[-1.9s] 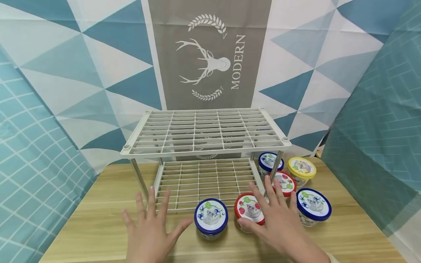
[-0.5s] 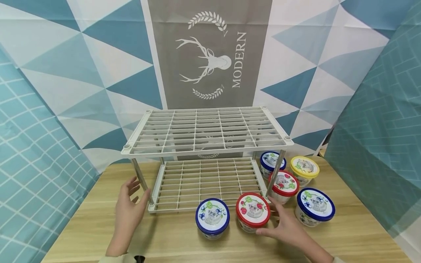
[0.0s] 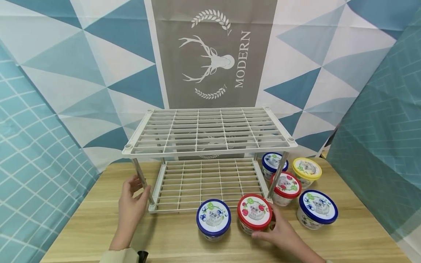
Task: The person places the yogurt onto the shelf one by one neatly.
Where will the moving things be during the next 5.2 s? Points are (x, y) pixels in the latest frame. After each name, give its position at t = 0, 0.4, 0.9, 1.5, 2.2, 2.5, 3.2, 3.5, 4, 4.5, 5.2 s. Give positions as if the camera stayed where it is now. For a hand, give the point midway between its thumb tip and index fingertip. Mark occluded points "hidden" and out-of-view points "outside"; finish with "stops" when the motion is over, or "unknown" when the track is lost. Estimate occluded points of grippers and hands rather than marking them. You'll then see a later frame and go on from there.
yogurt tub with red lid: (254, 214) (254, 213) (254, 213) (255, 214) (257, 211) (257, 210) (257, 207) (257, 206) (255, 200) (252, 196) (248, 188)
right hand: (258, 220) (255, 218) (253, 216) (256, 220) (258, 215) (258, 215) (259, 210) (258, 207) (256, 201) (252, 197) (249, 189)

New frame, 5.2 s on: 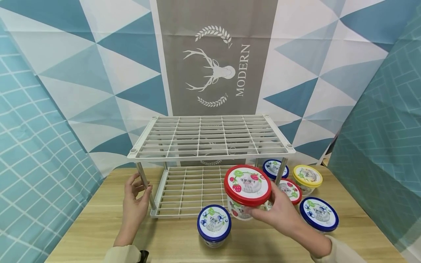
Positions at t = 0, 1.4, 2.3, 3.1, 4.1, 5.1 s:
yogurt tub with red lid: (247, 191) (233, 168) (223, 150) (213, 141) (198, 130) (183, 129)
right hand: (248, 192) (234, 169) (223, 152) (212, 141) (196, 131) (180, 128)

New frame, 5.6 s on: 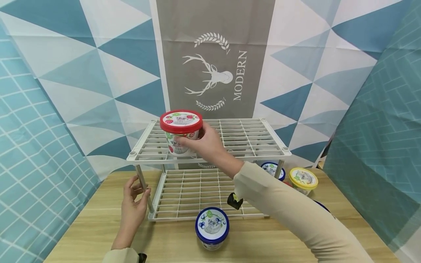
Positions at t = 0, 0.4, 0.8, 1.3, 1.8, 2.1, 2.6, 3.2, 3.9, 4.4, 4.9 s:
yogurt tub with red lid: (182, 132) (178, 132) (175, 132) (172, 133) stops
right hand: (179, 131) (174, 131) (172, 130) (168, 131) (167, 132) (166, 133) (167, 133) (170, 134) (190, 136) (209, 147) (225, 174)

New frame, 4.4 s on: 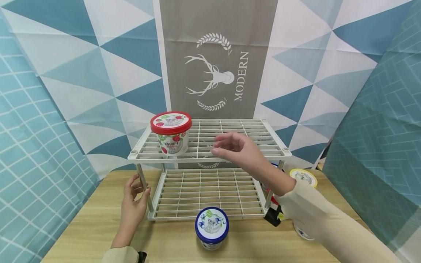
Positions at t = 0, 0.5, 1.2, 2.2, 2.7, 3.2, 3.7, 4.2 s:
right hand: (210, 147) (226, 174) (239, 199) (243, 211) (240, 221) (236, 225) (231, 228) (227, 229)

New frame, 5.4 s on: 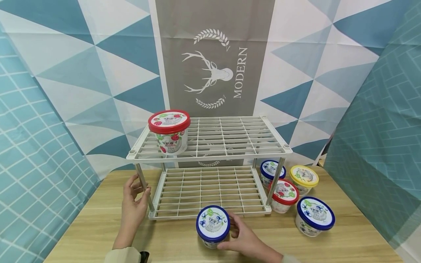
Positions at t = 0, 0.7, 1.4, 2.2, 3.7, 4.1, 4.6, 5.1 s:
yogurt tub with blue lid: (213, 226) (213, 226) (213, 226) (214, 226) (222, 200) (220, 196) (218, 188) (220, 180)
right hand: (219, 228) (215, 231) (212, 231) (212, 231) (221, 203) (218, 197) (217, 189) (219, 181)

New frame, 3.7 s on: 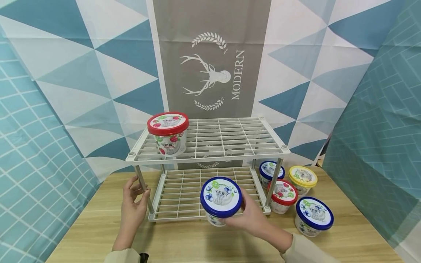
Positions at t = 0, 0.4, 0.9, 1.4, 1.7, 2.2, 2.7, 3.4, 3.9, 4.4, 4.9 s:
yogurt tub with blue lid: (220, 201) (219, 196) (216, 189) (218, 180) (217, 178) (217, 171) (219, 164) (219, 155) (222, 146) (220, 141) (218, 135)
right hand: (219, 203) (217, 197) (215, 190) (217, 182) (217, 179) (217, 171) (218, 164) (219, 154) (220, 145) (219, 139) (217, 134)

